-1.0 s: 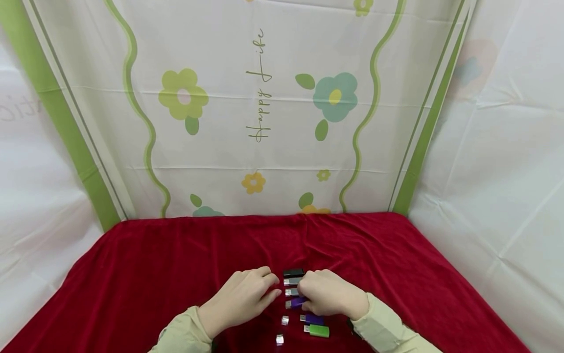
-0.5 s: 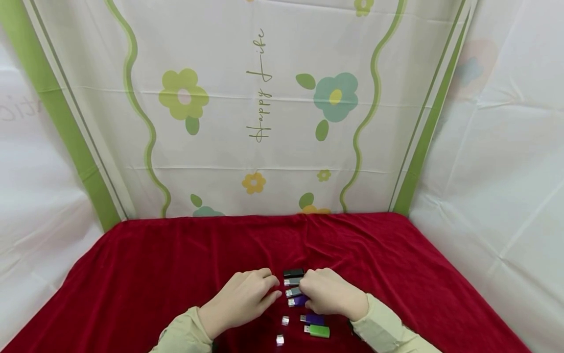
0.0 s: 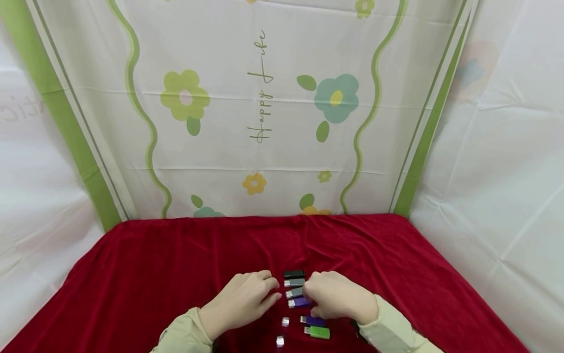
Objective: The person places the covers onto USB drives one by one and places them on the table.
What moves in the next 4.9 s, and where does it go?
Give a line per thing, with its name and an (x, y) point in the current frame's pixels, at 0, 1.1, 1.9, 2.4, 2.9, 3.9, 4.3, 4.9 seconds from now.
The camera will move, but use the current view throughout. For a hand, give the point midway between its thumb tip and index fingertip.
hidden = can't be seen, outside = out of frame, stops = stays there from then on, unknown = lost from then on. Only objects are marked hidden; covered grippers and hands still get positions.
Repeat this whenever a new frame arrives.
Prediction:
purple USB drive: (313, 321) (309, 319) (312, 313) (319, 294) (318, 289) stops
left hand: (277, 298) (277, 301) (276, 303) (277, 310) (285, 324) (280, 338) (276, 332) (274, 300)
right hand: (315, 315) (315, 325) (317, 319) (324, 300) (320, 294) stops

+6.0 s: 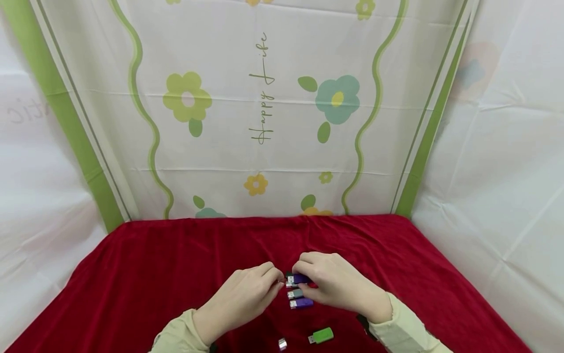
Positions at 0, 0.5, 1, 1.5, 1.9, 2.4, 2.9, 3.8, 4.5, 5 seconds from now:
purple USB drive: (300, 279) (299, 279) (296, 276) (297, 275) (297, 274) (296, 271) (294, 269) (293, 274) (293, 273) (297, 285)
right hand: (299, 284) (299, 283) (296, 285) (292, 284) (290, 283) (289, 280) (293, 274) (293, 275) (295, 278) (300, 290)

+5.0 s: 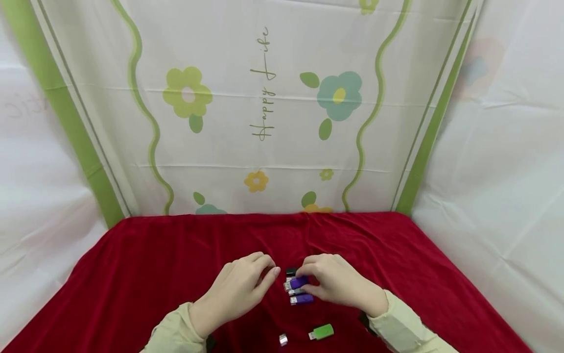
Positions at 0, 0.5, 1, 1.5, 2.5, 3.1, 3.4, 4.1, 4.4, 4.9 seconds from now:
purple USB drive: (298, 282) (303, 302) (302, 308) stops
clear USB cap: (287, 285) (295, 304) (294, 309) stops
green USB drive: (322, 332) (322, 332) (322, 332) (322, 332) (321, 334) (321, 332) (324, 319) (325, 313) stops
left hand: (276, 276) (277, 278) (277, 281) (277, 286) (279, 297) (279, 302) (285, 325) (282, 347) stops
right hand: (300, 288) (307, 308) (307, 315) (313, 316) (326, 346) (330, 339) (330, 326) (329, 320) stops

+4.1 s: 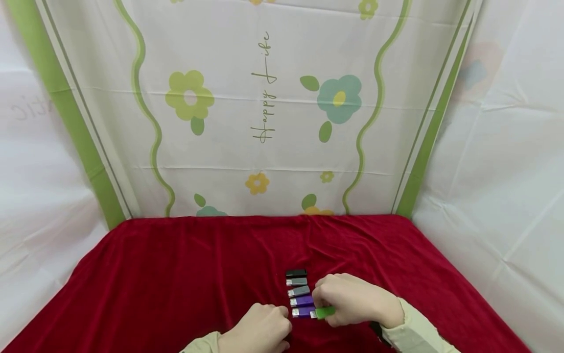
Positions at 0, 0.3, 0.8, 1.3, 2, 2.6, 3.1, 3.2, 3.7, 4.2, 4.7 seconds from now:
green USB drive: (323, 313) (324, 312) (323, 311) (323, 311) (321, 288) (318, 275) (315, 275) (314, 275) (312, 279) (310, 280) (306, 285)
clear USB cap: hidden hidden hidden hidden (289, 292) (287, 278) (287, 278) (287, 279) (287, 282) (289, 282) (291, 286)
left hand: (281, 347) (278, 346) (280, 345) (280, 343) (285, 306) (289, 283) (290, 284) (289, 285) (288, 289) stops
right hand: (328, 321) (328, 320) (327, 320) (326, 319) (323, 295) (318, 283) (314, 282) (314, 283) (312, 285) (310, 286) (306, 292)

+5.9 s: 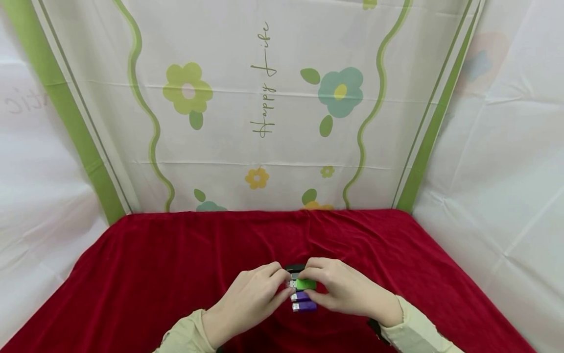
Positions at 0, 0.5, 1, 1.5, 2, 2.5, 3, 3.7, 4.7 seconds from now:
green USB drive: (304, 284) (304, 286) (303, 284) (302, 283) (301, 284) (301, 287) (299, 287) (300, 294) (306, 315)
clear USB cap: (292, 283) (291, 286) (290, 284) (289, 284) (289, 285) (291, 286) (288, 286) (290, 294) (296, 317)
left hand: (290, 291) (288, 293) (286, 292) (287, 291) (287, 292) (288, 292) (287, 293) (285, 303) (278, 305)
right hand: (302, 292) (304, 293) (306, 290) (305, 290) (303, 291) (304, 292) (301, 294) (300, 303) (312, 324)

